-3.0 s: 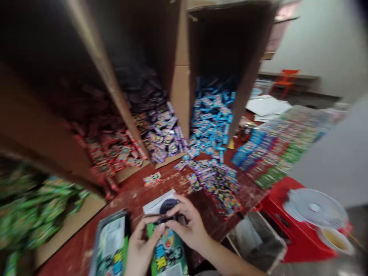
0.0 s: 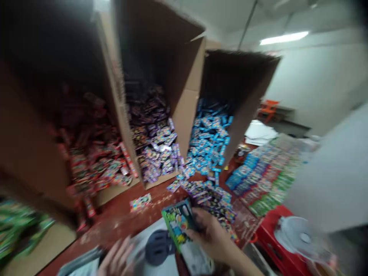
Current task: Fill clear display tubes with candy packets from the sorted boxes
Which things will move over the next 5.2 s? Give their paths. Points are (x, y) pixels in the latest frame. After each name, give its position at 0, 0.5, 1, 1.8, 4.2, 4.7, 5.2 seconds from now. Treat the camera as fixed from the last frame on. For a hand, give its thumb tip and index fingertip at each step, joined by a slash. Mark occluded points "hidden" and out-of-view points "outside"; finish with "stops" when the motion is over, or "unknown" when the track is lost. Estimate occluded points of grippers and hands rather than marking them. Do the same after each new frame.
green printed candy display pouch: (83, 270) (83, 270) (83, 270) outside (142, 242) hidden hidden
blue candy packet: hidden hidden hidden hidden hidden (188, 169) (188, 179)
right hand: (190, 230)/(185, 213) (237, 183)/(238, 175) (146, 212)/(141, 213) outside/(67, 272) (151, 252)/(153, 230) (188, 161)/(189, 161) (190, 183)/(189, 172)

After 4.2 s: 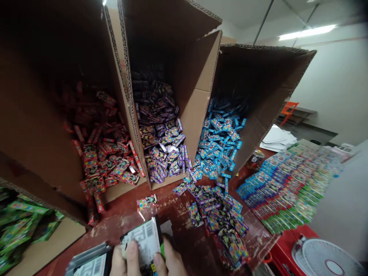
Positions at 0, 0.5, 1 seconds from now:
blue candy packet: hidden (195, 172) (196, 185)
right hand: (153, 262)/(157, 236) (196, 164)/(196, 164) (197, 190)/(196, 177)

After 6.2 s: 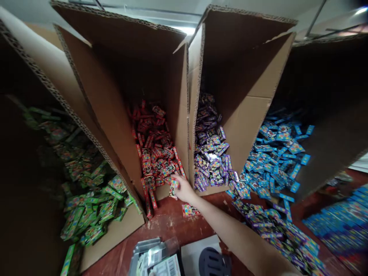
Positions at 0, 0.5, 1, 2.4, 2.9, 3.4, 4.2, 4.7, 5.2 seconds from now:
red candy packet: (174, 188) (191, 242) (189, 257) (186, 260) hidden hidden hidden hidden hidden
green candy packet: hidden hidden hidden hidden hidden (167, 242) (209, 245) (200, 249) (192, 266)
right hand: (172, 187)/(170, 179) (196, 237)/(189, 225) (193, 254)/(186, 243) outside/(177, 264) (119, 249)/(112, 243) (169, 238)/(174, 217) (210, 245)/(202, 228) (202, 248)/(194, 235) (193, 260)/(188, 251)

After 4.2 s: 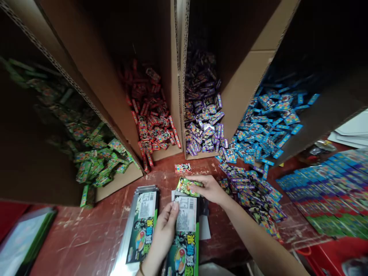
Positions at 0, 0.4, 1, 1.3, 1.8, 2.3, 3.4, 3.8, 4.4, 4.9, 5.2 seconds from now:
green printed candy display pouch: (184, 236) (178, 245) (178, 246) (179, 244) (177, 246) (176, 252) (178, 249) (147, 230) (152, 234) stops
white sticker sheet: (202, 222) (202, 222) (202, 222) (202, 222) (202, 222) (202, 222) (202, 222) (202, 222) (175, 197) (193, 180) (188, 215)
dark round slotted weight: (203, 207) (203, 207) (203, 207) (203, 207) (203, 207) (203, 207) (203, 207) (194, 205) (205, 186) stops
green candy packet: (189, 187) (181, 188) (174, 198) (176, 196) (172, 202) hidden hidden hidden hidden hidden hidden
left hand: (181, 205)/(186, 205) (170, 213)/(174, 218) (168, 211)/(172, 208) (170, 210)/(173, 207) (165, 213)/(162, 199) (162, 218)/(163, 215) (173, 212)/(173, 210) (145, 191)/(141, 188) (164, 211)/(172, 207) (190, 210)/(197, 193) (189, 220)/(192, 191)
right hand: (189, 186)/(185, 177) (182, 188)/(178, 180) (175, 195)/(172, 190) (178, 189)/(175, 185) (177, 206)/(176, 200) (175, 213)/(172, 209) (178, 207)/(176, 208) (196, 213)/(193, 197) (208, 192)/(207, 179) (197, 191)/(193, 183) (193, 211)/(189, 205)

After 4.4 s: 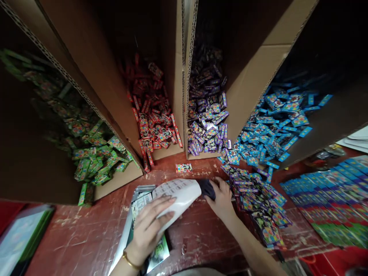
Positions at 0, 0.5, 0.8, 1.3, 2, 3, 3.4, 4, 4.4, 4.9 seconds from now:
green printed candy display pouch: (151, 238) (151, 238) (151, 238) (151, 238) (151, 238) (151, 238) (151, 238) (151, 238) (151, 238) (141, 239)
white sticker sheet: (175, 199) (196, 185) (190, 222) (191, 214) (187, 210) (190, 219) stops
dark round slotted weight: (207, 189) (208, 189) (209, 190) (209, 190) hidden (209, 195) (194, 223) stops
left hand: (165, 215)/(173, 211) (193, 216)/(200, 198) (191, 226)/(194, 195) (185, 204)/(182, 203) (178, 196)/(177, 200) (180, 210)/(179, 212) (182, 212)/(178, 209) (182, 210)/(177, 209) (183, 213)/(179, 209) (139, 201)/(138, 204)
right hand: (210, 195)/(209, 182) (200, 195)/(195, 186) (195, 217)/(190, 209) (200, 197)/(199, 200) (203, 189)/(203, 193) (212, 205)/(210, 187) (203, 209)/(198, 199) (199, 201)/(193, 189) (202, 197)/(202, 189) (167, 268)/(163, 229)

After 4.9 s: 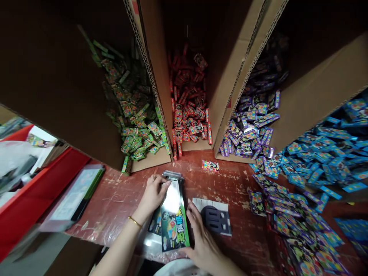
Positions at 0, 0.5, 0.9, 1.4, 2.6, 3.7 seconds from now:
green printed candy display pouch: (174, 215) (199, 224) (204, 251) (207, 247) (201, 215) (210, 247)
left hand: (169, 182)/(167, 185) (193, 193)/(189, 191) (217, 214)/(211, 208) (212, 202)/(214, 202) (195, 197)/(185, 180) (214, 210)/(211, 207)

